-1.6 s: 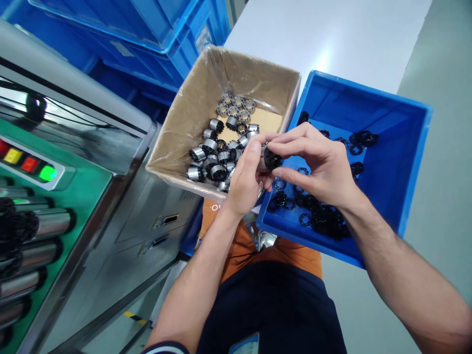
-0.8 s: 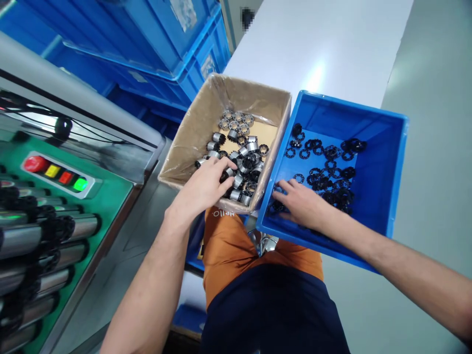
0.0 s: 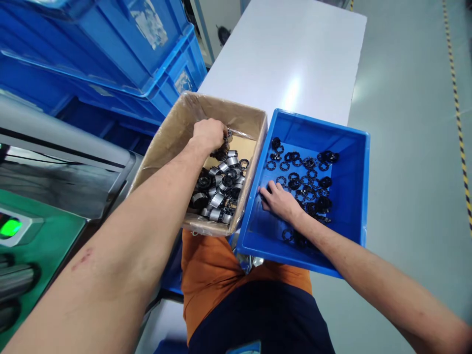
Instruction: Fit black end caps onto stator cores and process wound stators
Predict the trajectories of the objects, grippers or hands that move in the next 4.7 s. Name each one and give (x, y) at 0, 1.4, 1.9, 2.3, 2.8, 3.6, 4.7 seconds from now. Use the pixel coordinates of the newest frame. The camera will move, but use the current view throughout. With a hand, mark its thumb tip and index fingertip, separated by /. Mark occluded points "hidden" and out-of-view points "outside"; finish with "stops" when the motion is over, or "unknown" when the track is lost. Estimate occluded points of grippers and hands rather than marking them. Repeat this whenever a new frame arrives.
silver stator core: hidden (231, 183) (234, 186) (241, 186) (241, 190) (242, 195) (233, 167)
silver stator core: hidden hidden hidden (242, 205) (241, 208) hidden (233, 198)
handful of black end caps: (266, 195) (280, 174) (280, 184) (283, 185) (279, 187) (281, 184) (283, 179)
left hand: (221, 144)/(224, 138) (252, 174)/(243, 177) (255, 180)/(245, 178) (238, 173)/(244, 166) (238, 176)/(251, 172) (256, 181)/(255, 196) (240, 166)/(240, 155)
right hand: (263, 201)/(260, 194) (265, 164)/(279, 168) (250, 203)/(246, 178) (247, 198)/(256, 175) (246, 209)/(248, 182) (253, 179)/(266, 185) (255, 177)/(261, 172)

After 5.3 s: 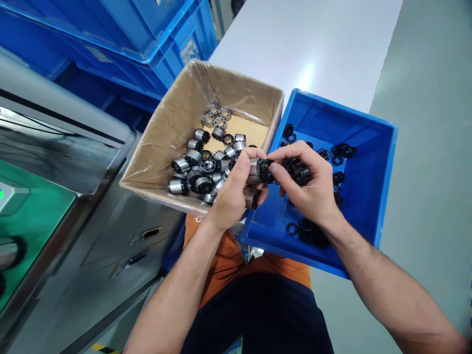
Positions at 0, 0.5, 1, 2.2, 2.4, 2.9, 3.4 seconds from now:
silver stator core: (251, 198) (218, 173) (190, 153) (246, 175) (246, 174) (246, 177) (231, 181)
handful of black end caps: (296, 171) (292, 178) (291, 164) (282, 179) (281, 180) (281, 184) (300, 164)
left hand: (249, 151)/(266, 163) (274, 166)/(273, 159) (218, 152)/(198, 150) (228, 154)/(263, 161) (227, 151)/(260, 156) (236, 154)/(262, 165) (237, 152)/(248, 173)
right hand: (267, 166)/(267, 164) (268, 168)/(266, 168) (271, 162)/(280, 154) (250, 191)/(248, 160) (250, 191)/(244, 161) (252, 196)/(245, 173) (274, 177)/(272, 146)

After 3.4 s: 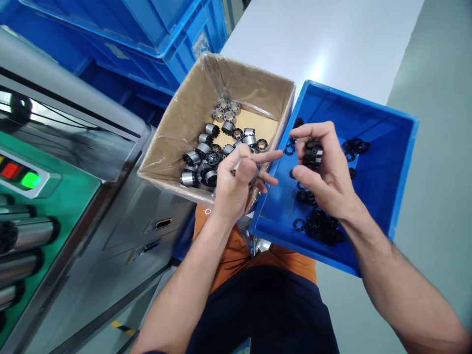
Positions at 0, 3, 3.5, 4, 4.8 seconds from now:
silver stator core: hidden (248, 109) (248, 165) (247, 165) (244, 164)
handful of black end caps: hidden (296, 134) (296, 129) (304, 141) (296, 163)
left hand: (250, 140)/(258, 165) (248, 114)/(248, 103) (244, 152)/(249, 148) unknown
right hand: (285, 167)/(284, 136) (290, 142)/(296, 126) (291, 139)/(295, 123) (293, 126)/(296, 126) (266, 170)/(266, 144)

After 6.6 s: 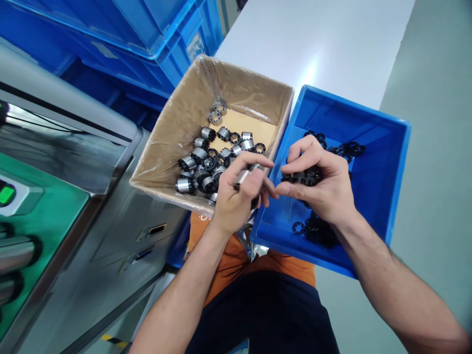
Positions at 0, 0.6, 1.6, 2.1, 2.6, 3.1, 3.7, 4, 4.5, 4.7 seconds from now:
silver stator core: (245, 181) (249, 191) (260, 176) (204, 169) hidden hidden hidden hidden hidden hidden
silver stator core: hidden hidden hidden hidden (255, 174) (262, 176) (263, 181) (255, 174) (239, 176) (248, 177)
handful of black end caps: (304, 177) (308, 177) (304, 174) (302, 180) (309, 178) (305, 181) (302, 184) (298, 173) (297, 176) (291, 174)
left hand: (266, 164)/(265, 171) (281, 190)/(268, 190) (276, 179)/(272, 162) (232, 161)/(212, 147) (241, 148)/(267, 169) (252, 156)/(275, 162) (254, 155)/(276, 168) (235, 145)/(269, 163) (199, 134)/(250, 161) (235, 141)/(257, 162)
right hand: (270, 195)/(279, 176) (271, 181)/(274, 170) (273, 170)/(274, 159) (269, 179)/(273, 165) (274, 172)/(270, 169) (276, 169)/(269, 177) (276, 174)/(268, 179) (268, 180)/(272, 162) (272, 199)/(284, 169) (270, 197)/(274, 159)

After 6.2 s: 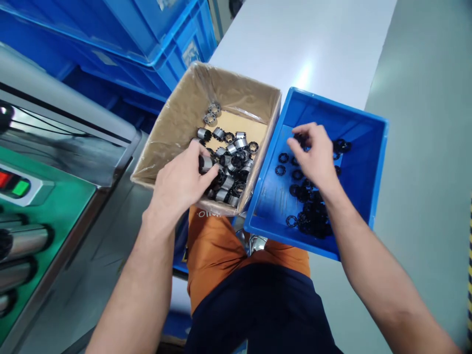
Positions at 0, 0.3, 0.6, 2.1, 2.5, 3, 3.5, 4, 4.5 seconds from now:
silver stator core: hidden hidden hidden (237, 170) (246, 167) (245, 169) (231, 165) (243, 164) (249, 165)
silver stator core: hidden hidden hidden hidden (245, 191) (246, 189) (239, 181) (242, 184) (247, 188)
handful of black end caps: hidden hidden (282, 160) (290, 159) (281, 168) (280, 170) (281, 175) (286, 176) (284, 170)
left hand: (225, 167)/(209, 161) (216, 114)/(207, 113) unknown
right hand: (288, 140)/(290, 133) (273, 165)/(280, 153) (275, 166)/(274, 160) (259, 172)/(265, 157) (249, 185)/(254, 159) (252, 184)/(250, 166) (268, 167)/(259, 158) (264, 171)/(266, 158) (247, 185)/(259, 166)

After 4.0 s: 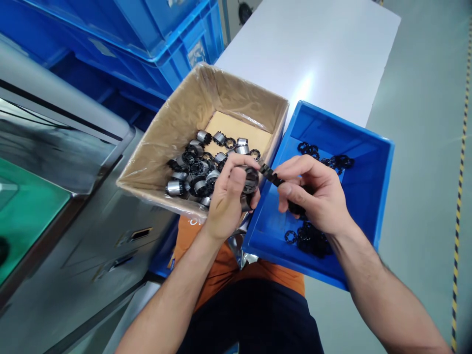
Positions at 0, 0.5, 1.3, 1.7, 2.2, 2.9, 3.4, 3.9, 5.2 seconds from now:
silver stator core: (248, 179) (255, 181) (236, 179) (198, 177) hidden hidden hidden hidden hidden
silver stator core: (246, 202) (251, 206) hidden hidden (250, 191) (238, 186) (245, 178) (247, 182) (223, 178)
handful of black end caps: (298, 199) (295, 192) (286, 190) (278, 190) (282, 186) (263, 182) (266, 181) (260, 186) (274, 187)
left hand: (244, 157)/(255, 166) (252, 168)/(265, 173) (252, 183)/(249, 172) (226, 171)/(209, 166) (283, 193)/(264, 189) (271, 181)/(249, 180) (239, 158)/(258, 153) (243, 165)/(262, 169) (209, 140)/(237, 172)
right hand: (274, 192)/(275, 176) (253, 206)/(266, 183) (251, 205)/(261, 179) (264, 172)/(264, 180) (252, 204)/(260, 170) (251, 204)/(261, 177) (254, 201)/(265, 183) (248, 206)/(256, 179) (262, 216)/(283, 183)

